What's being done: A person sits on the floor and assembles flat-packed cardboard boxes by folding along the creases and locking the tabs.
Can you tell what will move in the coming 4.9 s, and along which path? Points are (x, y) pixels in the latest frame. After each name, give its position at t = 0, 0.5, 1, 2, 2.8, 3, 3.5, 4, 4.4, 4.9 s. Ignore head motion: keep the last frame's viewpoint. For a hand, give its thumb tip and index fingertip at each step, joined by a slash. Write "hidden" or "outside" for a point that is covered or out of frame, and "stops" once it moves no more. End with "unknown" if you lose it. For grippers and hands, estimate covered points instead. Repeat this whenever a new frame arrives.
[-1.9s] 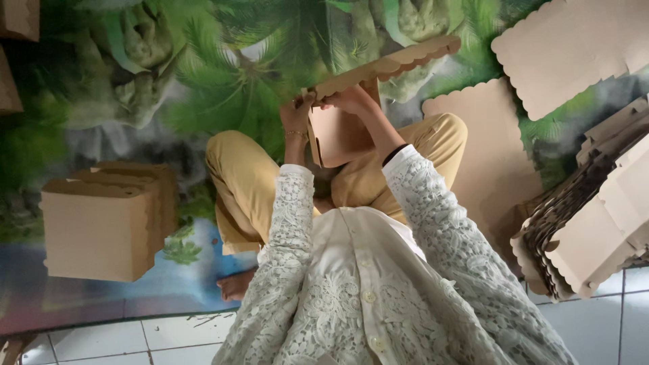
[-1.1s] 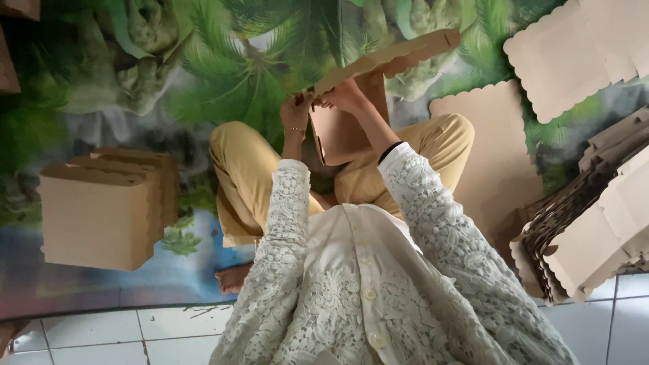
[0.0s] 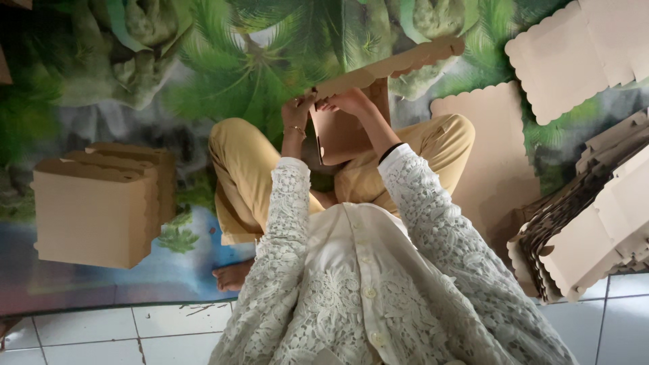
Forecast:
left hand: (314, 98)/(310, 105) (315, 106)/(308, 115) (313, 104)/(310, 112) (313, 113)/(310, 113) (314, 104)/(309, 104) (313, 103)/(308, 104) (310, 104)/(308, 105) (314, 107)/(311, 112) (317, 103)/(307, 105) (314, 98)/(301, 111)
right hand: (323, 101)/(317, 90) (325, 100)/(320, 100) (320, 94)/(325, 85) (321, 106)/(318, 100) (325, 100)/(325, 86) (321, 97)/(332, 111) (323, 102)/(318, 98) (326, 111)/(320, 105) (321, 105)/(318, 103) (316, 104)/(311, 104)

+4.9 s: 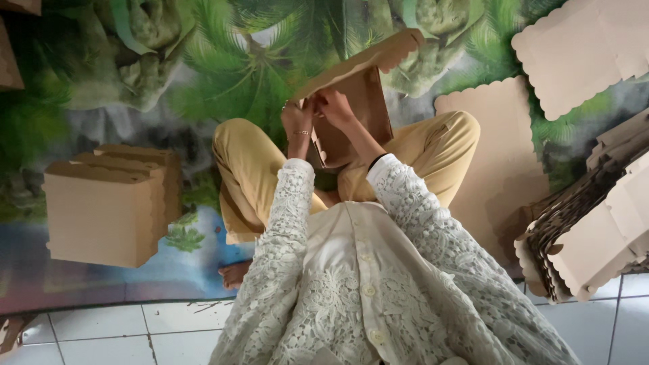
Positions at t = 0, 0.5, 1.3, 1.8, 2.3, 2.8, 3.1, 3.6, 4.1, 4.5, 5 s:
brown cardboard box with scalloped lid: (351, 99) (345, 96) (343, 100) (343, 100) (343, 96) (340, 97) (331, 100) (331, 104) (333, 111) (329, 121) (331, 130)
left hand: (317, 96)/(304, 109) (310, 99)/(299, 110) (314, 102)/(300, 117) (305, 102)/(298, 115) (313, 104)/(306, 116) (307, 107)/(300, 120) (298, 108)/(291, 114) (291, 115)/(292, 117) (296, 111)/(292, 116) (284, 96)/(279, 92) (274, 107)/(267, 96)
right hand: (318, 102)/(314, 102) (313, 101)/(308, 100) (317, 109)/(309, 104) (314, 108)/(307, 107) (308, 106)/(306, 104) (316, 107)/(313, 103) (363, 97)/(358, 95) (369, 88)/(368, 101) (371, 94)/(374, 106) (370, 88)/(368, 81) (386, 106)/(387, 84)

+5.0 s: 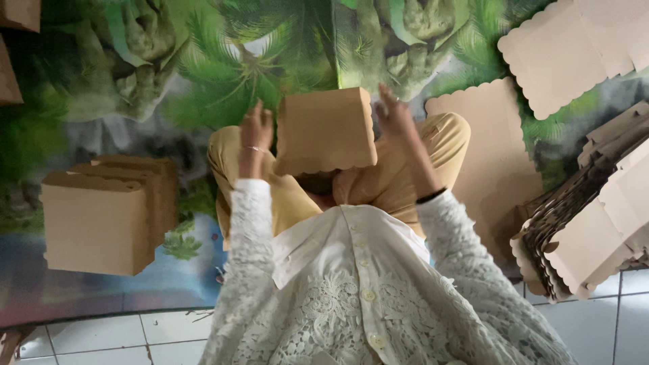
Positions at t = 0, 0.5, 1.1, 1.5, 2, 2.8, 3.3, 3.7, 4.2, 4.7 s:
brown cardboard box with scalloped lid: (324, 132) (331, 98) (331, 94) (330, 88) (331, 84) (332, 78) (351, 86) stops
left hand: (268, 110)/(261, 100) (311, 104)/(286, 85) (326, 143)/(325, 103) (307, 127)/(312, 105) (310, 124)/(301, 101) (326, 122)/(317, 107) (359, 134)/(350, 118) (356, 136)/(352, 132) (355, 136)/(352, 133) (355, 141)/(350, 136)
right hand: (377, 106)/(377, 85) (354, 110)/(370, 88) (354, 135)/(354, 97) (361, 129)/(356, 97) (355, 122)/(361, 98) (360, 132)/(364, 104) (370, 133)/(368, 114) (364, 132)/(362, 127) (367, 131)/(366, 130) (372, 129)/(359, 122)

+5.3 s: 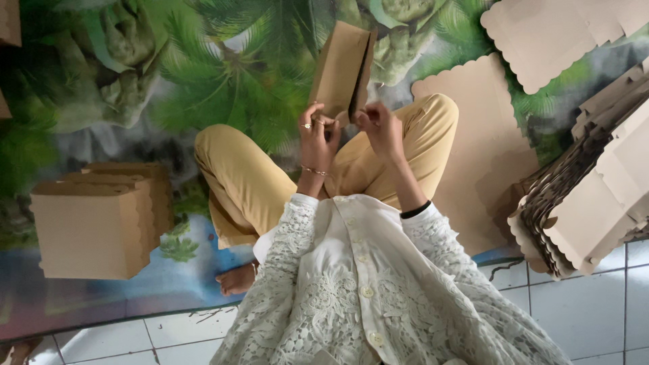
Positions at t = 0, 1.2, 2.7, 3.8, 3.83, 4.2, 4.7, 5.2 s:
brown cardboard box with scalloped lid: (342, 73) (341, 72) (337, 71) (338, 73) (338, 73) (334, 70) (326, 68) (322, 74)
left hand: (336, 124)/(332, 123) (333, 117)/(326, 120) (333, 112)/(327, 114) (332, 112)/(330, 113) (332, 113)/(330, 114) (330, 113)/(330, 114) (329, 116)/(327, 111) (324, 119)/(319, 118)
right hand: (357, 115)/(365, 111) (351, 116)/(353, 116) (340, 118)/(346, 116) (341, 119)/(344, 116) (340, 118)/(344, 116) (336, 117)/(341, 115) (330, 116)/(331, 109) (321, 119)/(347, 93)

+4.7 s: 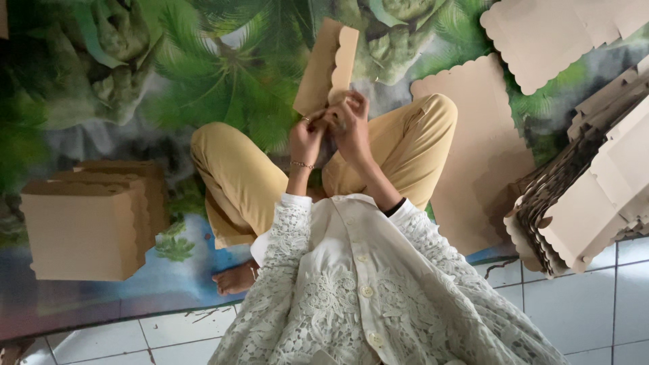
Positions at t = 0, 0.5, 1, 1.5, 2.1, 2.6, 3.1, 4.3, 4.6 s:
brown cardboard box with scalloped lid: (327, 69) (322, 74) (316, 73) (292, 59) (314, 63) (319, 57) (320, 59) (322, 55) (321, 54)
left hand: (329, 117)/(326, 112) (324, 120)/(319, 119) (312, 115)/(309, 113) (278, 91)/(279, 100) (275, 87)/(295, 80) (337, 100)/(334, 102) (339, 106)/(331, 105) (334, 100)/(324, 97) (333, 99)/(327, 96)
right hand: (330, 118)/(331, 111) (320, 120)/(346, 94) (320, 126)/(351, 89) (344, 119)/(369, 91) (367, 115)/(366, 83) (348, 104)/(352, 93) (343, 102)/(345, 105) (350, 100)/(350, 87) (355, 98)/(356, 89)

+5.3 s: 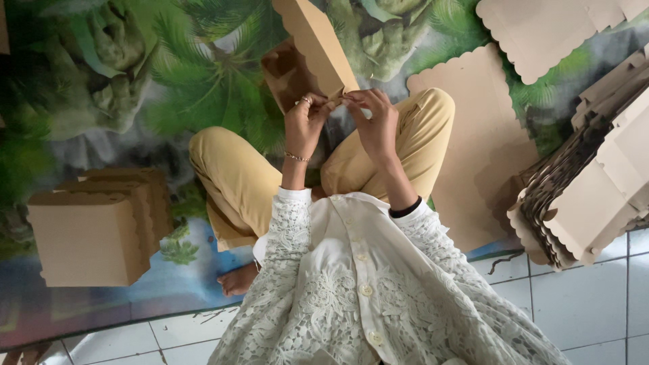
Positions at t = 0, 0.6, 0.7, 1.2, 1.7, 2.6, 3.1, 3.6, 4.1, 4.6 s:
brown cardboard box with scalloped lid: (308, 57) (308, 56) (309, 55) (310, 56) (306, 57) (292, 65) (281, 83) (299, 89) (306, 94) (318, 115)
left hand: (335, 104)/(329, 105) (336, 101)/(329, 100) (334, 102)/(328, 100) (337, 104)/(326, 93) (327, 97)/(320, 96) (263, 113)/(263, 111) (240, 106)/(238, 111) (253, 77)/(259, 89) (258, 79)/(265, 91) (272, 91)/(272, 97)
right hand: (344, 99)/(348, 96) (338, 96)/(344, 94) (340, 96)/(345, 97) (343, 114)/(336, 91) (359, 116)/(347, 91) (354, 82)/(343, 68) (305, 66)/(310, 43) (302, 57)/(312, 30) (305, 56)/(325, 40) (325, 79)/(338, 64)

